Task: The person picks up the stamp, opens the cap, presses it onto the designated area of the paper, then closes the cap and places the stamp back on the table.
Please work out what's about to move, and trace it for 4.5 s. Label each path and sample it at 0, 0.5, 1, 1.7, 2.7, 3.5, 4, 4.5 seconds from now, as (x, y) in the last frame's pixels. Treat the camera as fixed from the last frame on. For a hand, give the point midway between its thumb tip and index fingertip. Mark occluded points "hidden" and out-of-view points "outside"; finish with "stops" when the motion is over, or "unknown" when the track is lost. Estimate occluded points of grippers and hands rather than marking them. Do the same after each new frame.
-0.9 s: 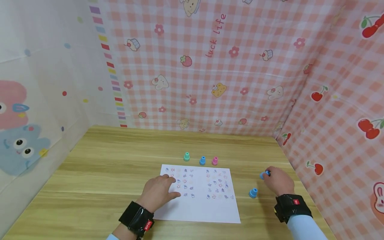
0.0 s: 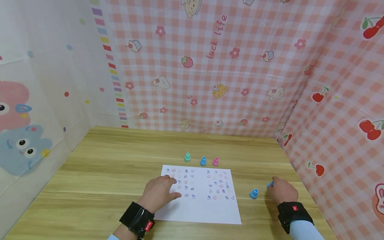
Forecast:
right hand: (268, 180) (264, 174) (249, 165) (221, 161) (212, 158) (213, 159) (213, 161) (211, 164)

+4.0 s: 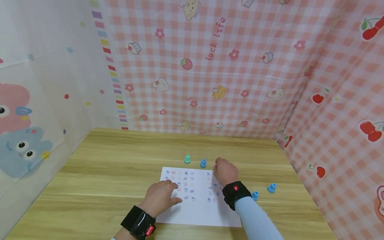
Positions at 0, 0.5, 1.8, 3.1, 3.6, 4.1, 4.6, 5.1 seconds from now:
pink stamp: hidden (213, 168) (200, 186) (192, 190) (193, 188) (193, 186) (186, 190) (179, 192)
pink stamp cap: hidden hidden hidden (187, 192) (184, 192) (178, 187) (173, 184) (168, 184)
left hand: (180, 192) (180, 192) (184, 191) (189, 191) (186, 194) (180, 188) (175, 186) (171, 187)
right hand: (213, 163) (211, 166) (198, 184) (187, 186) (190, 185) (189, 183) (184, 186) (178, 190)

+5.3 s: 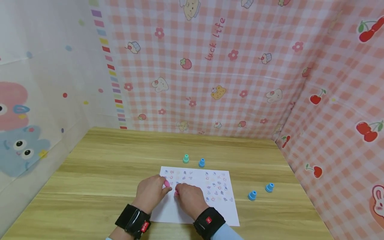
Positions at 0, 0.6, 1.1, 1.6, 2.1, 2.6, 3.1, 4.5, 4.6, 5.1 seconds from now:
pink stamp: (177, 192) (176, 194) (176, 194) (175, 194) (178, 190) (182, 184) (183, 180) stops
pink stamp cap: (167, 184) (166, 184) (166, 183) (167, 183) (166, 183) (169, 184) (172, 184) (176, 181) stops
left hand: (169, 186) (169, 186) (169, 186) (169, 185) (169, 186) (172, 186) (174, 186) (179, 183) stops
right hand: (176, 190) (176, 191) (176, 191) (176, 191) (177, 188) (180, 182) (180, 178) stops

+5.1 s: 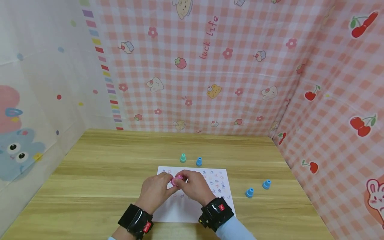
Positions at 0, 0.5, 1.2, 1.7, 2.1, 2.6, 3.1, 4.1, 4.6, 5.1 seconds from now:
pink stamp: (178, 179) (181, 181) (202, 171) (224, 163) (237, 162) (246, 166) hidden hidden (248, 173) (248, 173)
pink stamp cap: (174, 182) (178, 184) (199, 173) (221, 166) hidden hidden hidden hidden hidden (248, 176)
left hand: (176, 183) (175, 185) (172, 188) (170, 188) (170, 188) (168, 189) stops
right hand: (174, 177) (178, 179) (197, 169) (219, 162) (232, 161) (242, 167) (244, 170) (238, 162) (220, 159) (204, 158)

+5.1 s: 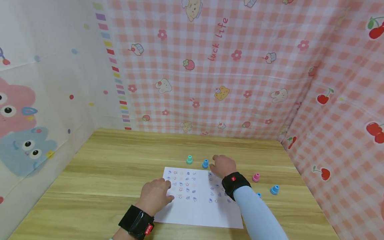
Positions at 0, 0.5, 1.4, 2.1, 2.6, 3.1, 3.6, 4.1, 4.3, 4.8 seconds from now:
blue stamp: (205, 164) (205, 163) (205, 165) (209, 167) (203, 173) (198, 182) (188, 187) stops
blue stamp cap: (205, 167) (204, 166) (205, 167) (203, 172) (202, 175) (195, 184) (185, 189) stops
left hand: (172, 191) (172, 192) (172, 191) (175, 191) (176, 190) (179, 190) (182, 188) stops
right hand: (210, 160) (205, 159) (205, 161) (208, 166) (202, 170) (196, 178) (187, 183) stops

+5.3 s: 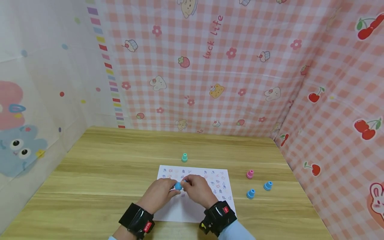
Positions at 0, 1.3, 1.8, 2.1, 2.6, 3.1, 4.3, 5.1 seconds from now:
blue stamp: (181, 185) (181, 183) (178, 186) (176, 186) (171, 188) (168, 190) (167, 192) (169, 186)
blue stamp cap: (178, 187) (173, 185) (168, 180) (164, 181) (157, 184) stops
left hand: (179, 188) (176, 186) (170, 181) (167, 182) (159, 184) stops
right hand: (181, 180) (182, 177) (179, 181) (176, 181) (171, 184) (168, 186) (169, 188) (169, 183)

